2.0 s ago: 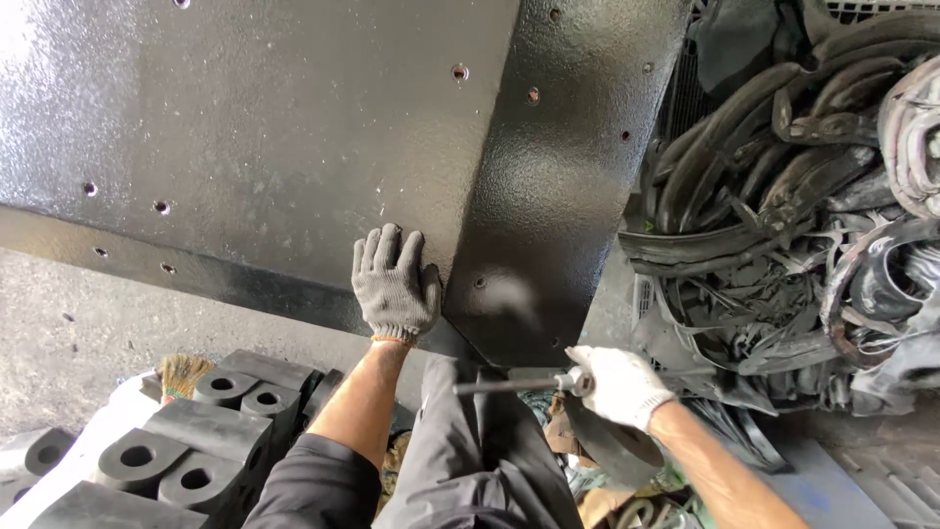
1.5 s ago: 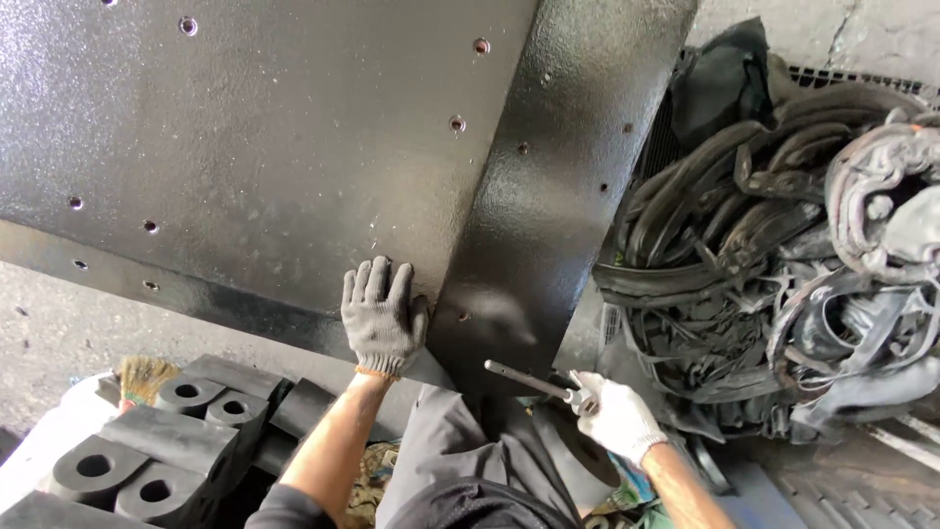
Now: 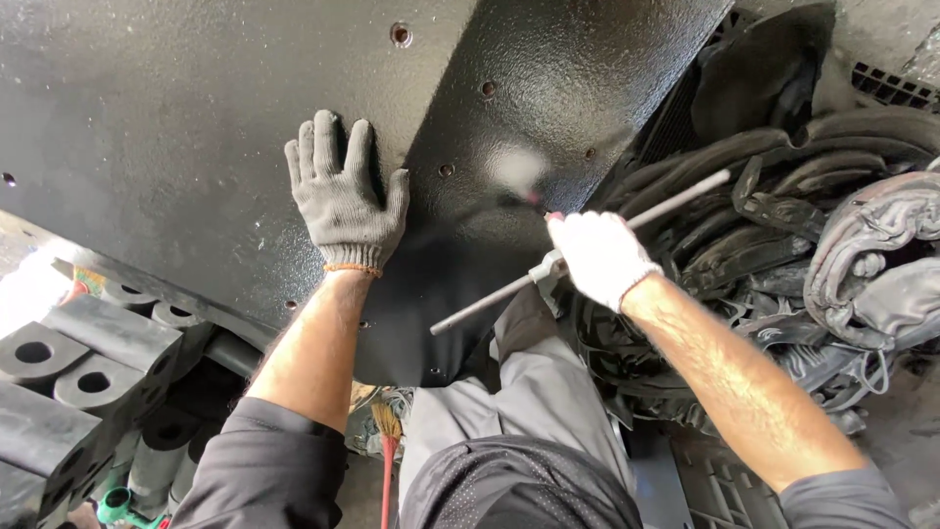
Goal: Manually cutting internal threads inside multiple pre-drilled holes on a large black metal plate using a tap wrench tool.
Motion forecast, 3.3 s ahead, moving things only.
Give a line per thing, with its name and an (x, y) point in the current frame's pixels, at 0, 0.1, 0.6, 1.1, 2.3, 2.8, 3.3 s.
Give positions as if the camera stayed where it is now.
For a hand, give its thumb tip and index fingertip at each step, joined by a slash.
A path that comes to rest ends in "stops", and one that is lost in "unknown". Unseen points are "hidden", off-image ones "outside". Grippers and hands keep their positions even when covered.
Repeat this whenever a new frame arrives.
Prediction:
metal T-handle tap wrench: (579, 253) (577, 251) (585, 232) (583, 244) (575, 247) (553, 247) (582, 245)
right hand: (562, 252)/(560, 221) (557, 253)/(563, 223) (555, 249)/(554, 224) (586, 243)/(598, 237) (621, 236)/(637, 249) (497, 163)/(469, 179) (550, 298)/(536, 332)

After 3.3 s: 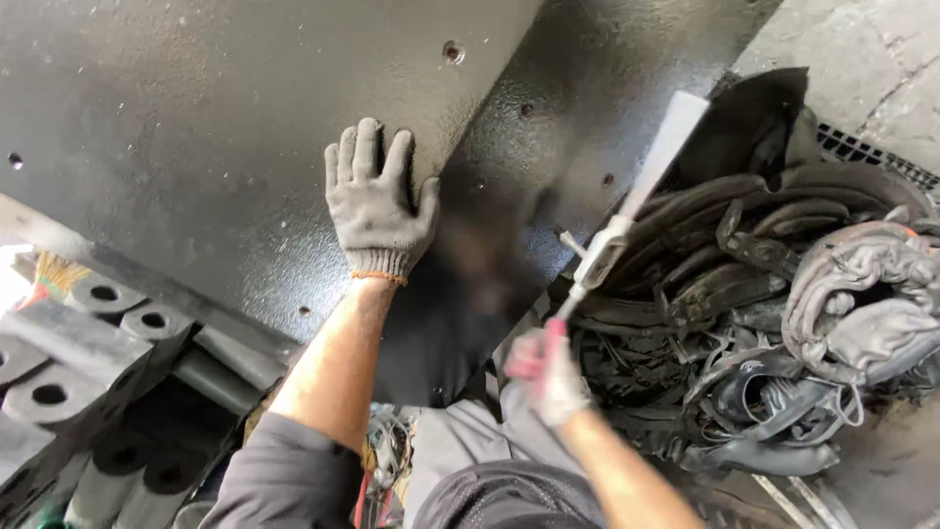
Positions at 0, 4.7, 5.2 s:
metal T-handle tap wrench: (601, 259) (587, 382) (576, 380)
left hand: (431, 178)/(402, 129) (520, 371)/(527, 345) (479, 441)/(497, 417)

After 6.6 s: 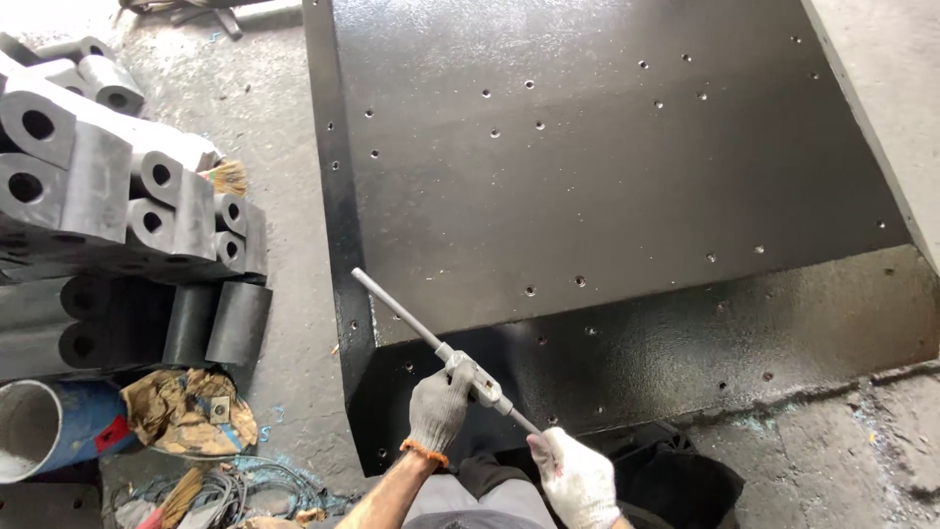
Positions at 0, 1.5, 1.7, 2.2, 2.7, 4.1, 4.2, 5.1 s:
metal T-handle tap wrench: (476, 381) (524, 453) (569, 480) (594, 407) (566, 376) (553, 374) (553, 372) (547, 352)
left hand: (467, 364)/(473, 390) (520, 440)/(524, 462) (564, 486)/(557, 489) (459, 312)/(450, 306) (455, 301)/(445, 276) (460, 308)/(455, 288) (469, 323)/(471, 311) (487, 319)/(479, 308)
right hand: (531, 445)/(544, 455) (523, 490)/(532, 477) (547, 486)/(527, 458) (575, 420)/(585, 384) (538, 374)/(551, 350) (557, 349)/(550, 352) (557, 347)/(552, 353) (528, 360)/(540, 345)

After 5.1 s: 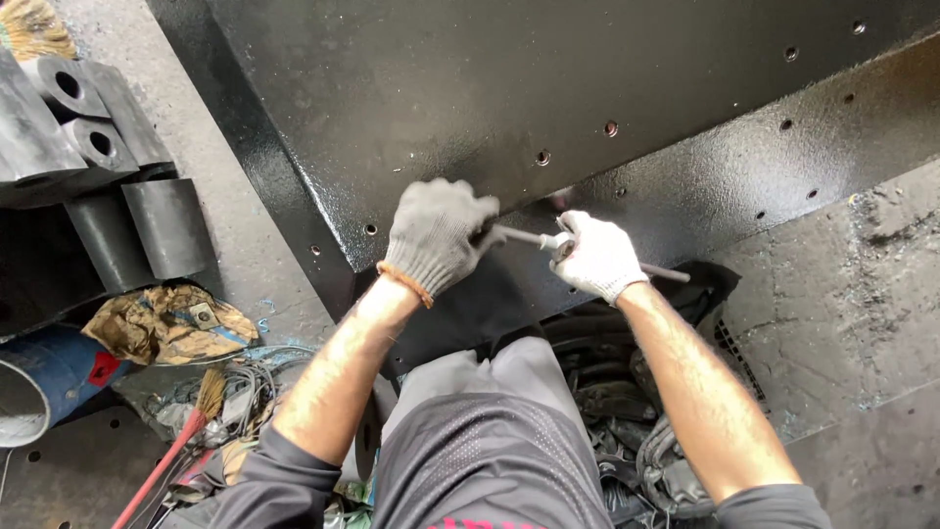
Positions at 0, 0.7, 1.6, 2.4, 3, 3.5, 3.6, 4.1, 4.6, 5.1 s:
metal T-handle tap wrench: (585, 250) (593, 250) (580, 257) (577, 252) (595, 252) (596, 254) (593, 246) (597, 258) (581, 249) (608, 308)
left hand: (508, 236)/(491, 217) (517, 252)/(503, 248) (415, 217)/(396, 189) (411, 214)/(392, 188) (418, 214)/(401, 190) (414, 211)/(395, 184) stops
right hand: (553, 250)/(564, 225) (586, 263)/(605, 280) (618, 278)/(650, 262) (641, 199)/(654, 231) (513, 273)/(511, 303) (507, 276)/(497, 268) (519, 328)/(516, 313) (542, 277)/(556, 230) (580, 231)/(571, 229) (583, 300)/(599, 299)

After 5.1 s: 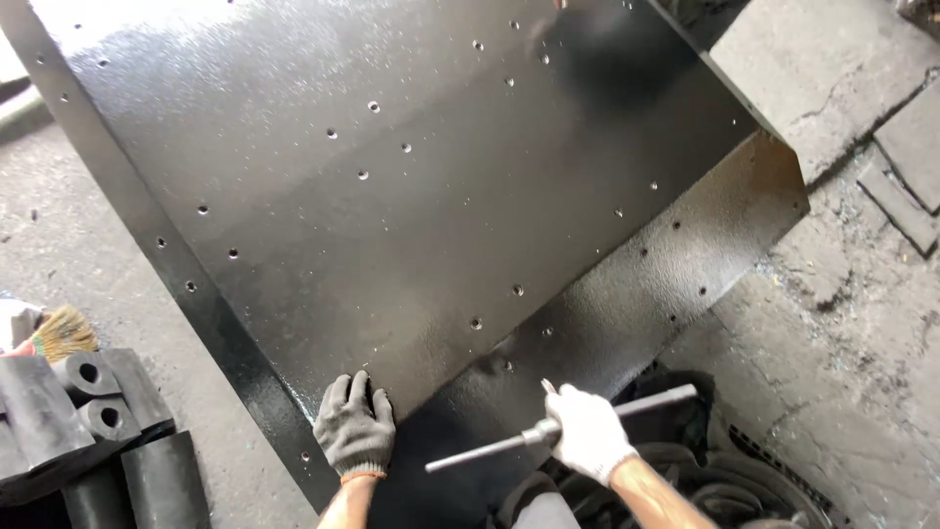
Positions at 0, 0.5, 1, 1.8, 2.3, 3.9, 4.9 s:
metal T-handle tap wrench: (566, 426) (589, 464) (612, 391) (595, 368) (582, 355) (580, 342) (580, 341)
left hand: (380, 390)/(360, 375) (390, 386)/(368, 369) (487, 345)/(465, 316) (404, 345)/(378, 326) (404, 342)/(379, 322) (550, 379)/(538, 380) (502, 372)/(503, 363)
right hand: (544, 426)/(556, 420) (577, 455)/(584, 463) (586, 389)/(590, 374) (582, 363)/(568, 334) (561, 356)/(557, 338) (577, 351)/(611, 314) (628, 327)/(656, 302)

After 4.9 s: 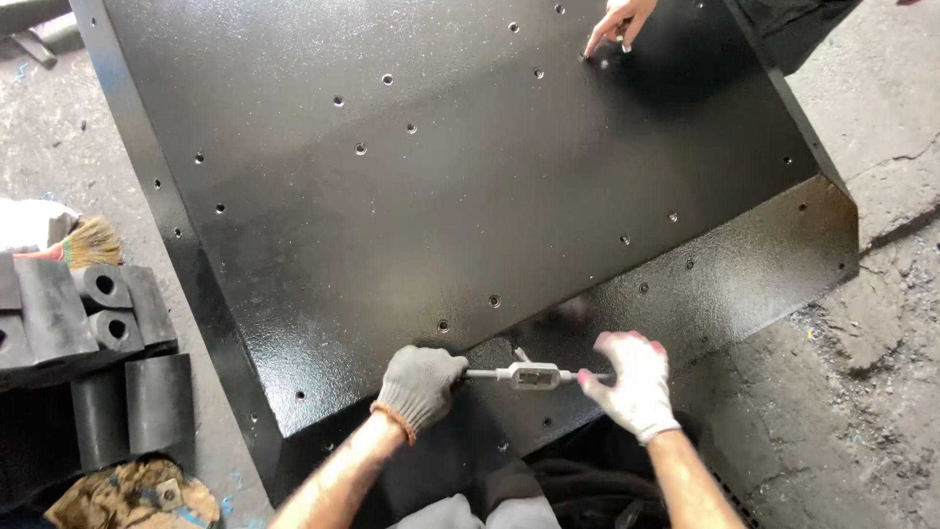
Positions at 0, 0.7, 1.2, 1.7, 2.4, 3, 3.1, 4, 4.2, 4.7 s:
metal T-handle tap wrench: (536, 376) (526, 385) (522, 369) (536, 398) (542, 382) (539, 377) (532, 381) (540, 384) (548, 382) (579, 457)
left hand: (450, 388)/(453, 379) (348, 347)/(321, 325) (345, 343)/(321, 323) (344, 346)/(322, 325) (347, 348)/(324, 326) (346, 345)/(322, 324) (346, 344)/(322, 325) stops
right hand: (589, 373)/(625, 354) (475, 302)/(489, 308) (451, 348)/(431, 380) (570, 324)/(592, 351) (563, 408)/(576, 413) (568, 408)/(570, 400) (564, 355)/(563, 338) (525, 395)/(526, 389) (533, 406)/(538, 404) (565, 460)/(569, 457)

